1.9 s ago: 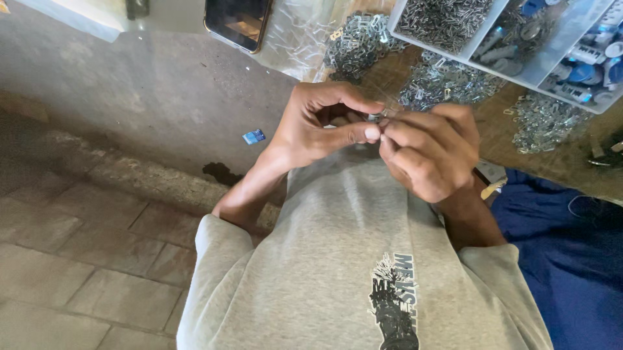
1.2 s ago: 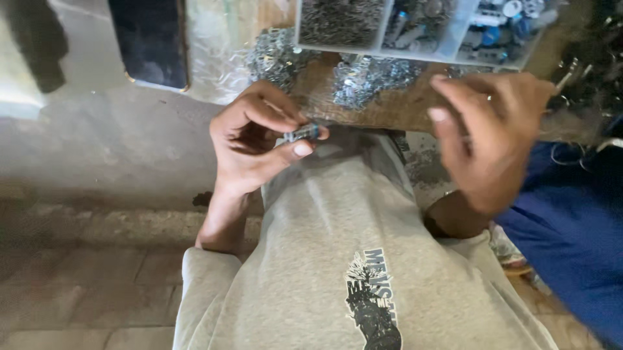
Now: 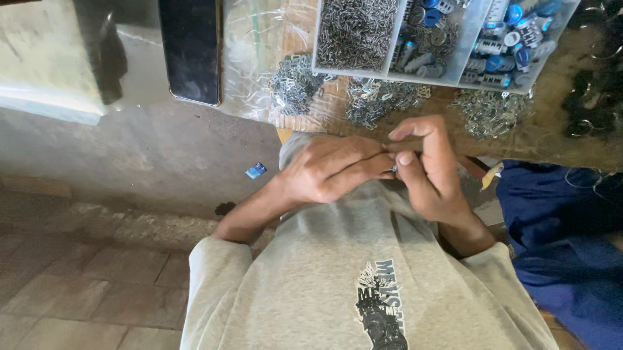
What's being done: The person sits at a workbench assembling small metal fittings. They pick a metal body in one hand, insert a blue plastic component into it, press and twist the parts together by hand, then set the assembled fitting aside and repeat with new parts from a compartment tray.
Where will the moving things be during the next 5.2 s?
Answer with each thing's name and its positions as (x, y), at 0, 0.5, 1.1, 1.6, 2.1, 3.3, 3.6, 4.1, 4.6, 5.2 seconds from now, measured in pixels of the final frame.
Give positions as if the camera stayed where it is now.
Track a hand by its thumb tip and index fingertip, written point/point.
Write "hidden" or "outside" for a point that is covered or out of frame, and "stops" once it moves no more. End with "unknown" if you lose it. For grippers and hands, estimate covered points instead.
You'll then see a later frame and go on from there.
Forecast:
grey lock cylinder with blue cap: (392, 166) (380, 178) hidden hidden hidden hidden hidden hidden hidden hidden
left hand: (377, 172)/(383, 156) (329, 159)/(314, 133) (342, 90)/(336, 67) (386, 32)/(390, 10) (360, 45)/(363, 1) (305, 70)/(301, 43) (310, 80)/(308, 56) (315, 82)/(315, 58) (310, 82)/(307, 53) (304, 79)/(299, 58)
right hand: (407, 150)/(407, 132) (445, 218)/(400, 191) (555, 138)/(575, 136) (535, 100)/(547, 96) (422, 20)/(423, 10) (319, 54)/(324, 56) (329, 64)/(339, 66) (326, 76)/(341, 71) (318, 67)/(338, 64) (326, 81)/(333, 71)

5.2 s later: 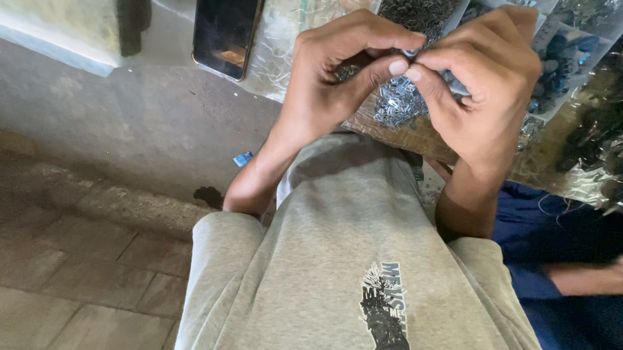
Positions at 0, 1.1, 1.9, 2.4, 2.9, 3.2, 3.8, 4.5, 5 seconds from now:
grey lock cylinder with blue cap: (410, 55) (401, 68) (369, 57) (406, 70) (410, 80) (418, 84) (419, 88) (424, 98) (399, 116)
left hand: (402, 65)/(408, 44) (389, 75)/(394, 51) (361, 61)/(360, 41) (397, 75)/(400, 50) (399, 87)/(403, 63) (406, 91)/(408, 67) (410, 94)/(415, 71) (413, 99)/(421, 80) (389, 117)/(393, 99)
right hand: (415, 72)/(424, 64) (410, 69)/(422, 67) (443, 49)/(442, 43) (427, 65)/(431, 70) (419, 69)/(440, 76) (432, 59)/(446, 73) (426, 69)/(442, 79) (436, 91)/(463, 85) (607, 187)/(614, 183)

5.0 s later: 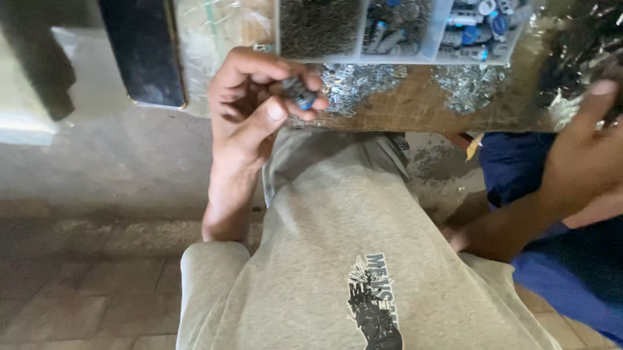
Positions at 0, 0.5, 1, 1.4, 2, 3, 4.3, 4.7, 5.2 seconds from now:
grey lock cylinder with blue cap: (299, 93) (364, 135) (371, 140) (375, 145) (380, 157) (374, 147) (351, 146) (358, 149) (353, 169)
black-headed keys on a ring: hidden (528, 115) (508, 109) stops
left hand: (287, 99)/(285, 76) (355, 136)/(355, 119) (364, 142)/(365, 123) (367, 147)/(370, 129) (374, 160)/(380, 142) (371, 157)/(379, 139) (349, 156)/(355, 137) (354, 155)/(360, 140) (348, 168)/(351, 156)
right hand: (587, 103)/(595, 95) (513, 123)/(532, 118) (431, 137)/(443, 120) (416, 143)/(431, 127) (417, 141)/(422, 148) (386, 139)/(410, 110) (376, 141)/(402, 105) (375, 148)/(384, 153) (349, 170)/(364, 158)

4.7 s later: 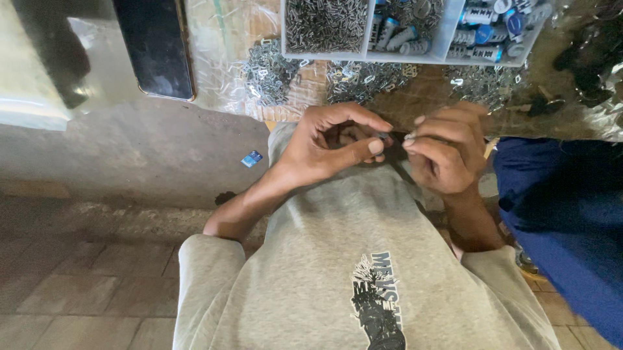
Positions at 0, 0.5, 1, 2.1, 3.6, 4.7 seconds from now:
grey lock cylinder with blue cap: (383, 139) (376, 161) (355, 141) (362, 157) (324, 165) (320, 141)
left hand: (377, 146)/(385, 129) (370, 160)/(374, 148) (352, 144)/(355, 131) (358, 171)/(362, 155) (318, 167)/(320, 156) (320, 143)/(323, 124)
right hand: (402, 139)/(412, 144) (371, 163)/(389, 150) (376, 136)/(379, 134) (363, 169)/(379, 163) (323, 169)/(342, 129) (323, 136)/(335, 152)

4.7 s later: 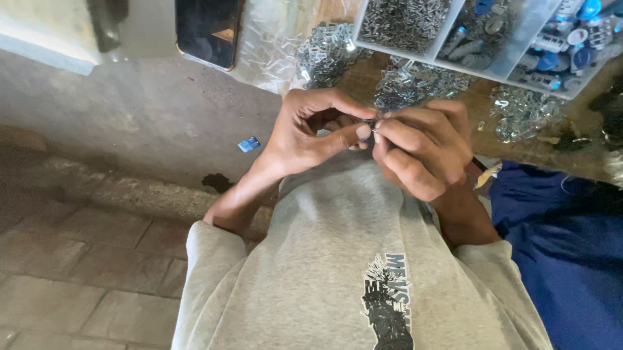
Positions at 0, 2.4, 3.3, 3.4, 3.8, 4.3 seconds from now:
grey lock cylinder with blue cap: hidden hidden (509, 29) (441, 15) (349, 10) (358, 18)
left hand: (365, 134)/(373, 115) (396, 115)/(393, 99) (490, 53)/(497, 16) (445, 40)/(434, 11) (348, 27)/(340, 10) (347, 27)/(341, 12)
right hand: (373, 127)/(386, 144) (621, 155)/outside (516, 87)/(541, 74) (465, 76)/(486, 56) (431, 32)/(436, 7) (407, 19)/outside

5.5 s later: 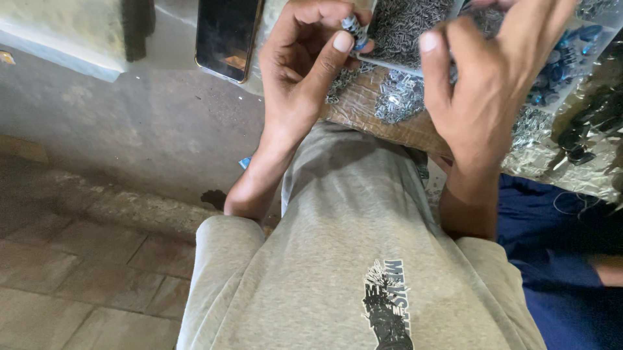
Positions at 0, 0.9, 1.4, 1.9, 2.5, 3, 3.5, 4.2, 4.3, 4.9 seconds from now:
grey lock cylinder with blue cap: (355, 32) (389, 49) (400, 45) (407, 42) (410, 44) (406, 41) stops
left hand: (347, 41)/(341, 23) (381, 56)/(382, 34) (392, 52)/(395, 26) (399, 53)/(407, 25) (402, 56)/(409, 33) (396, 49)/(399, 21) stops
right hand: (429, 47)/(449, 32) (435, 29)/(440, 10) (430, 43)/(427, 44) (425, 36)/(433, 45) (412, 41)/(432, 40) (426, 35)/(432, 40) (428, 36)/(430, 38) (410, 42)/(429, 49) (412, 40)/(427, 44) (431, 38)/(437, 39)

